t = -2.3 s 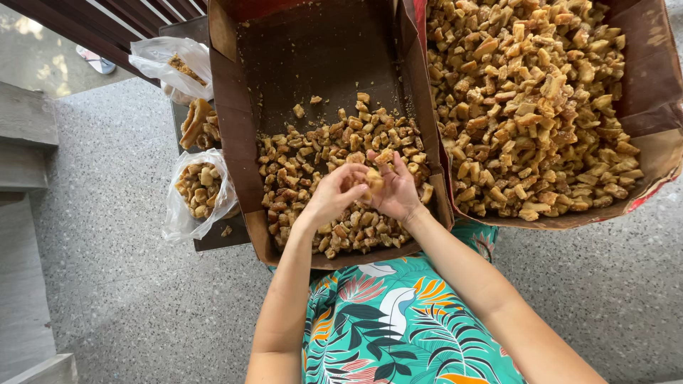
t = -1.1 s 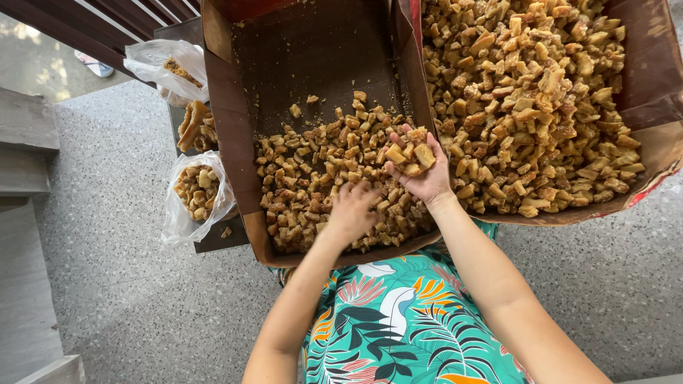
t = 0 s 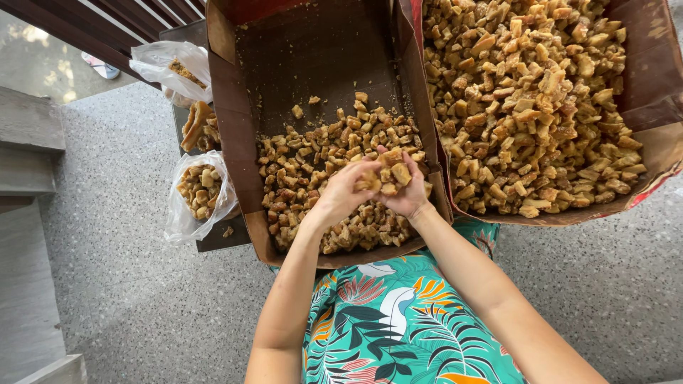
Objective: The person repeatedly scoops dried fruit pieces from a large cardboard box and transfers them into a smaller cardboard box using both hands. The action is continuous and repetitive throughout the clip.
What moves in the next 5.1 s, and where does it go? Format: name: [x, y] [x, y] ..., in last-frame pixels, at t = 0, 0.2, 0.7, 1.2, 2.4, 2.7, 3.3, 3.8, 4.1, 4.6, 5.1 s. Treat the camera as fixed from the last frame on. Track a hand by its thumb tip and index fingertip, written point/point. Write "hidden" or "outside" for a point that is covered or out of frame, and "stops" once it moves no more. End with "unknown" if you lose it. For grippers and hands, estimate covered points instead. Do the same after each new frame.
left hand: [369, 196]/[377, 169] [364, 178]/[384, 154] [348, 153]/[356, 146] [346, 161]/[358, 152] [347, 198]/[346, 199] [351, 193]/[347, 190] [198, 197]/[180, 196] [351, 189]/[331, 154] [348, 191]/[337, 173] [380, 163]/[385, 159] [345, 155]/[350, 148]
right hand: [405, 153]/[378, 148] [400, 154]/[373, 151] [396, 157]/[365, 156] [399, 154]/[371, 152] [392, 191]/[388, 176] [405, 237]/[387, 200] [381, 218]/[379, 202] [415, 157]/[396, 162] [415, 158]/[394, 160] [397, 154]/[373, 155] [406, 153]/[382, 151]

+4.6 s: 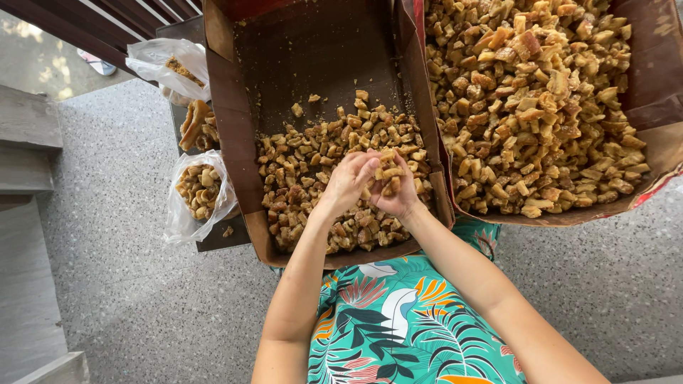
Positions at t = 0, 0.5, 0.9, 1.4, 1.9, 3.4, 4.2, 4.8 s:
handful of dried fruit pieces: [387, 173] [388, 172] [396, 169] [392, 174] [392, 174] [410, 156] hidden hidden
left hand: [378, 161]/[382, 156] [342, 153]/[347, 146] [357, 220]/[364, 208] [335, 203]/[345, 201] [346, 194]/[350, 158] [390, 165]/[383, 155] [361, 170]/[366, 160] [348, 190]/[340, 166]
right hand: [395, 151]/[371, 152] [404, 151]/[379, 148] [413, 149]/[390, 144] [408, 155]/[383, 150] [407, 157]/[386, 149] [430, 138]/[411, 127] [373, 167]/[365, 154] [389, 164]/[378, 169]

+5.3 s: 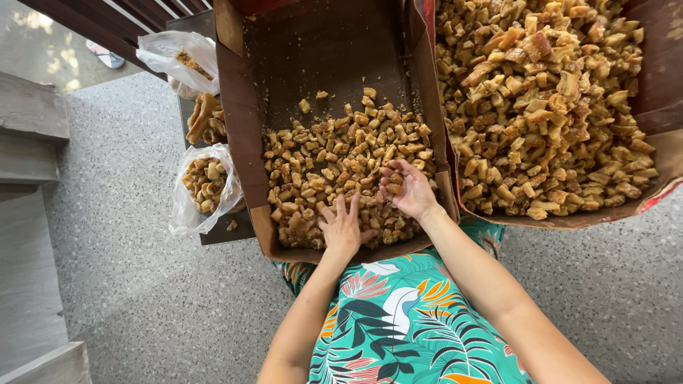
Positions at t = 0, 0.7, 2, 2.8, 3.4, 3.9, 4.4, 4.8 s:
handful of dried fruit pieces: [394, 183] [372, 180] [376, 182] hidden hidden hidden hidden hidden
handful of dried fruit pieces: hidden hidden hidden hidden hidden hidden [372, 165] [374, 184]
left hand: [373, 234]/[354, 193] [362, 165]/[372, 152] [340, 160]/[346, 146] [400, 227]/[408, 214] [368, 201]/[354, 164] [357, 192]/[350, 164] [350, 185]/[350, 170] [366, 193]/[370, 160]
right hand: [405, 161]/[394, 164] [393, 148]/[365, 155] [387, 157]/[368, 153] [460, 130]/[460, 109] [379, 204]/[375, 164] [367, 196]/[356, 167] [392, 158]/[369, 155] [394, 151]/[358, 155]

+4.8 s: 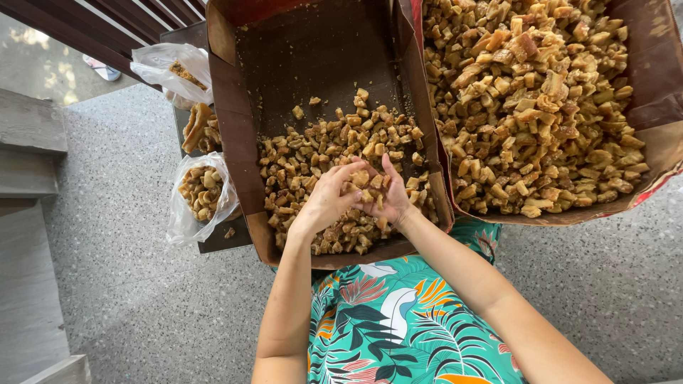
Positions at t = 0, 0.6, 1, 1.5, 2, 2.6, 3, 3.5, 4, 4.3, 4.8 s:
handful of dried fruit pieces: [369, 188] [368, 190] [372, 188] [527, 56] hidden hidden hidden hidden hidden hidden hidden
handful of dried fruit pieces: hidden hidden hidden hidden hidden [379, 182] [381, 171] [390, 167] [378, 179] [378, 180] [385, 182]
left hand: [361, 196]/[364, 163] [347, 172]/[358, 148] [336, 168]/[340, 147] [356, 249]/[329, 204] [347, 236]/[330, 212] [379, 164]/[389, 158] [346, 179]/[337, 165] [370, 227]/[370, 201] [371, 196]/[369, 162] [347, 188]/[368, 150] [332, 172]/[331, 149]
right hand: [388, 155]/[353, 160] [387, 157]/[355, 163] [395, 157]/[363, 159] [590, 13]/[547, 16] [415, 130]/[408, 129] [396, 149]/[367, 161] [399, 151]/[382, 151] [410, 151]/[391, 145] [410, 151]/[374, 154] [400, 151]/[372, 152] [392, 153]/[373, 151]

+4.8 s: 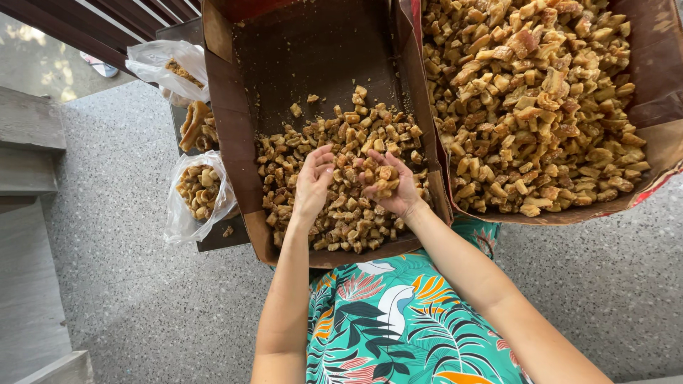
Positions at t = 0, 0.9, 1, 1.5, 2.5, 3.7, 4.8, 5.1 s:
handful of dried fruit pieces: [382, 179] [594, 40] hidden hidden hidden hidden hidden hidden
handful of dried fruit pieces: hidden hidden hidden hidden [357, 176] [370, 181] [389, 176] [386, 179]
left hand: [329, 169]/[328, 146] [412, 211]/[418, 187] [426, 227]/[437, 206] [363, 199]/[361, 176] [323, 162]/[326, 152] [348, 190]/[361, 166] [354, 213]/[354, 191] [336, 194]/[336, 176]
right hand: [389, 150]/[370, 148] [571, 33]/[620, 7] [495, 76]/[519, 56] [406, 151]/[402, 141] [378, 149]/[349, 152] [389, 152]/[362, 155] [409, 151]/[384, 152] [406, 150]/[376, 148]

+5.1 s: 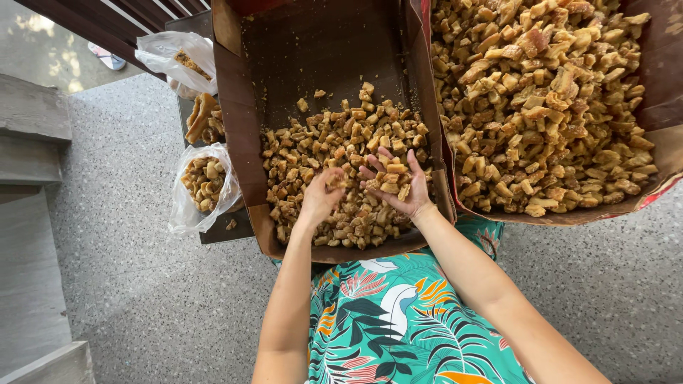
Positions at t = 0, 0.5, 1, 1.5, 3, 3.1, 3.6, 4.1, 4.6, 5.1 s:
handful of dried fruit pieces: [391, 178] [391, 177] [391, 177] [389, 180] [405, 164] [434, 136] hidden hidden hidden hidden
handful of dried fruit pieces: hidden hidden hidden hidden hidden hidden hidden hidden [347, 189] [367, 178]
left hand: [340, 192]/[341, 173] [353, 172]/[361, 155] [362, 173]/[369, 154] [364, 181]/[372, 166] [340, 184]/[338, 176] [330, 188]/[328, 179] [311, 201]/[283, 181] [331, 209]/[305, 194] [355, 200]/[344, 177] [346, 184]/[348, 164]
right hand: [412, 149]/[381, 147] [410, 151]/[387, 150] [410, 152]/[383, 149] [403, 154]/[375, 154] [424, 136]/[399, 138] [458, 105]/[433, 115] [544, 6]/[536, 13] [379, 164]/[374, 162] [373, 158]/[358, 161] [384, 151]/[354, 149]

